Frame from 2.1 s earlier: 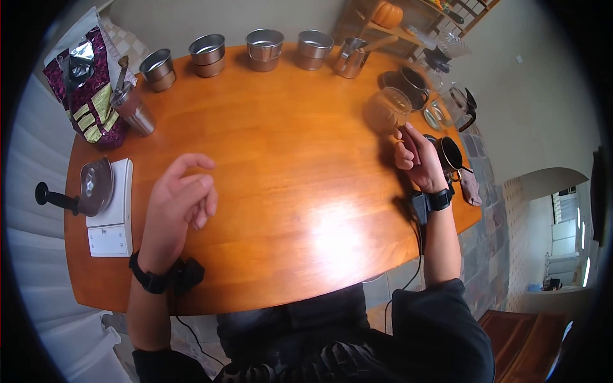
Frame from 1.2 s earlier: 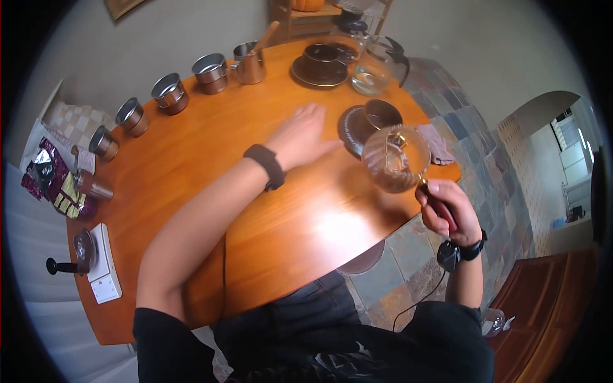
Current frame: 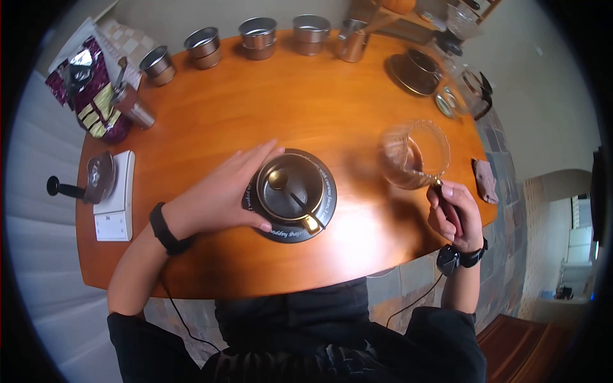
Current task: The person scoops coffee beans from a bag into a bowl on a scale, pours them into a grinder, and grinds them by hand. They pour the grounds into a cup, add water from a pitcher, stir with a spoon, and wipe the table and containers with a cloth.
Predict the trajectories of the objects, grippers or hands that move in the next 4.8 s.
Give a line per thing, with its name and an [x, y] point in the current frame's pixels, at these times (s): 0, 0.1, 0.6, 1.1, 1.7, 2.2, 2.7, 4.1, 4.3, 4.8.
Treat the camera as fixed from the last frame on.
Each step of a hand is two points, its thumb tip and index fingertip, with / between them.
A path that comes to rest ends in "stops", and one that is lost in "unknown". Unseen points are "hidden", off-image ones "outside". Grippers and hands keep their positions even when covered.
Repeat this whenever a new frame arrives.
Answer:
ribbed glass pitcher with wooden handle: [415, 155] [393, 134] [294, 96] [256, 103] [258, 133] [256, 144] [257, 146] [253, 167] [251, 171] [252, 173]
black gold-handled cup with lettered saucer: [290, 192] [270, 196] [242, 208] stops
gold spoon with black handle: [291, 194] [273, 199] [244, 212] [208, 201] [205, 184] [206, 185] [207, 186] hidden hidden hidden
left hand: [271, 235]/[275, 140] [252, 239]/[257, 146] [234, 250]/[242, 188] [204, 195]/[200, 186] [184, 178]/[176, 166] [181, 174]/[175, 170] [182, 174]/[177, 169] [186, 176]/[179, 166] stops
right hand: [448, 182]/[437, 206] [430, 161]/[420, 187] [341, 112]/[339, 142] [300, 119]/[306, 148] [299, 177]/[311, 175] [298, 186]/[305, 172] [301, 187]/[306, 171] [298, 196]/[303, 183] stops

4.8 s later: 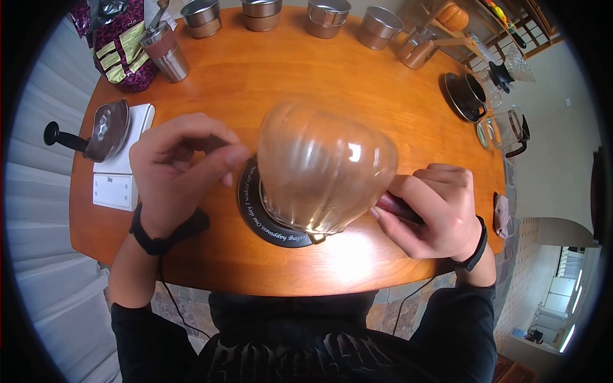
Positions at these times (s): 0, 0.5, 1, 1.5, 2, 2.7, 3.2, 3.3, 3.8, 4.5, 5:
ribbed glass pitcher with wooden handle: [326, 168] [322, 172] [325, 170] [333, 166] [324, 181] [329, 161] [323, 167] [326, 161] [332, 143] [441, 92] [429, 87]
gold spoon with black handle: hidden hidden hidden hidden hidden [249, 159] [249, 158] [249, 159] [249, 159] [260, 171] [252, 179]
left hand: [236, 155]/[232, 136] [235, 150]/[231, 134] [235, 151]/[232, 136] [235, 157]/[235, 142] [233, 151]/[231, 136] [233, 149]/[232, 134] [234, 151]/[232, 135] [234, 151]/[233, 136] [231, 150]/[228, 135] [234, 155]/[234, 144] [244, 159]/[241, 155]
right hand: [379, 205]/[390, 193] [377, 202]/[385, 187] [380, 208]/[389, 190] [384, 207]/[392, 190] [384, 217]/[389, 199] [378, 208]/[387, 191] [376, 204]/[384, 188] [376, 205]/[384, 188] [382, 212]/[388, 200] [461, 113]/[445, 124] [456, 107]/[448, 121]

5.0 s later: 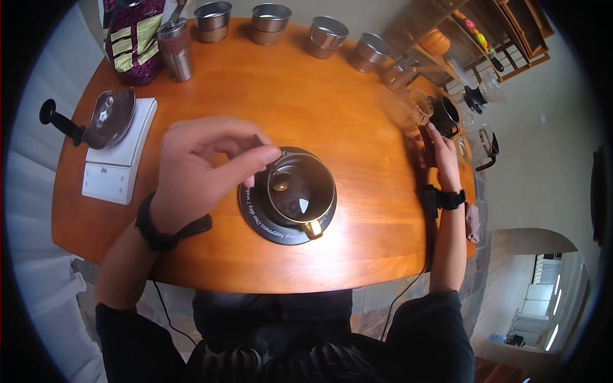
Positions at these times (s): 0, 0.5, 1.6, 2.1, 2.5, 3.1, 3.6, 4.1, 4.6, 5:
gold spoon with black handle: [274, 172] [276, 168] [301, 193] hidden hidden hidden [308, 171] stops
left hand: [269, 155]/[266, 151] [276, 165]/[273, 158] [275, 219]/[294, 134] [275, 221]/[297, 131] [274, 220]/[296, 131] [277, 221]/[298, 133] [276, 217]/[297, 137] stops
right hand: [432, 126]/[425, 138] [307, 183]/[316, 133] [313, 205]/[308, 197] [328, 201]/[331, 188] [338, 204]/[342, 186] [319, 199]/[324, 183] [338, 169]/[342, 161] [339, 173]/[341, 164] [336, 174]/[341, 167] [329, 169]/[331, 162]

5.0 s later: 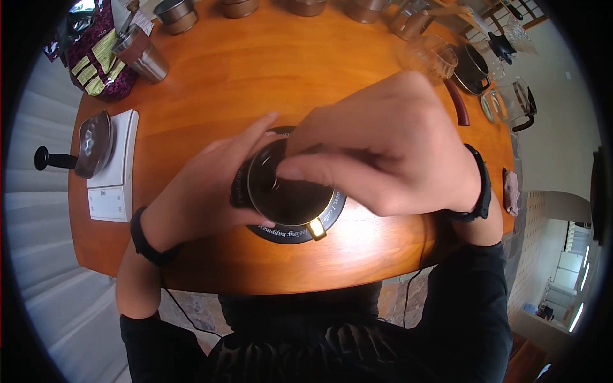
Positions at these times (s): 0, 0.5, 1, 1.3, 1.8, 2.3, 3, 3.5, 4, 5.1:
gold spoon with black handle: [274, 179] [275, 180] [278, 184] [280, 187] [284, 192] [271, 173] hidden hidden hidden hidden
right hand: [303, 166]/[306, 155] [306, 167]/[310, 155] [295, 165]/[298, 155] [311, 174]/[317, 165] [320, 173]/[326, 164] [307, 157]/[309, 148] [327, 166]/[338, 150] [311, 166]/[322, 152] [302, 168]/[314, 156] [311, 169]/[320, 153]

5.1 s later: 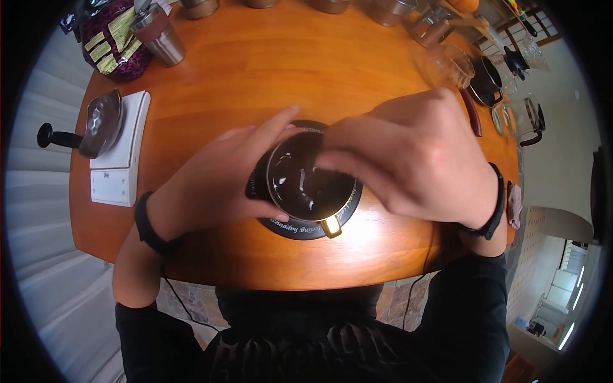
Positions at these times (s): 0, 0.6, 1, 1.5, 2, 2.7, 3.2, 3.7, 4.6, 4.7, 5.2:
right hand: [337, 164]/[348, 149] [354, 167]/[361, 152] [335, 177]/[343, 155] [335, 180]/[347, 164] [333, 186]/[341, 165] [358, 178]/[370, 164] [357, 180]/[368, 164] [342, 196]/[353, 177] [353, 182]/[355, 165] [349, 157]/[350, 143] [325, 114]/[335, 110]

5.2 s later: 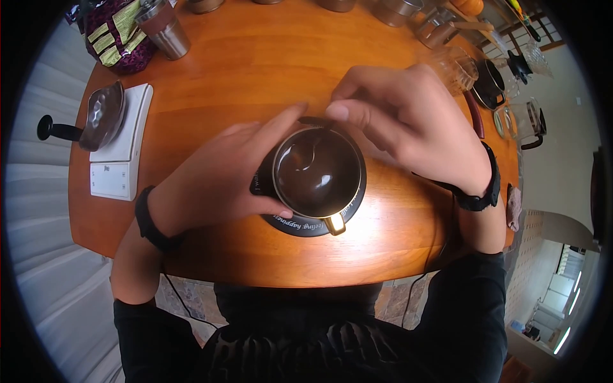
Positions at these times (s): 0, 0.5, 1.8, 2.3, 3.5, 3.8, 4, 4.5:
gold spoon with black handle: [316, 144] [302, 169] [315, 181] [341, 142] [311, 180] [317, 175] [322, 174] [322, 174]
left hand: [286, 211]/[303, 107] [287, 209]/[303, 106] [288, 213]/[305, 105] [286, 213]/[303, 106] [286, 215]/[306, 105] [279, 228]/[303, 106] [269, 235]/[298, 109] [268, 241]/[297, 110]
right hand: [334, 110]/[343, 107] [322, 131]/[338, 130] [342, 154]/[356, 147] [365, 123]/[383, 123] [336, 156]/[355, 144] [343, 139]/[365, 127] [363, 137]/[391, 132] [416, 166]/[424, 175]

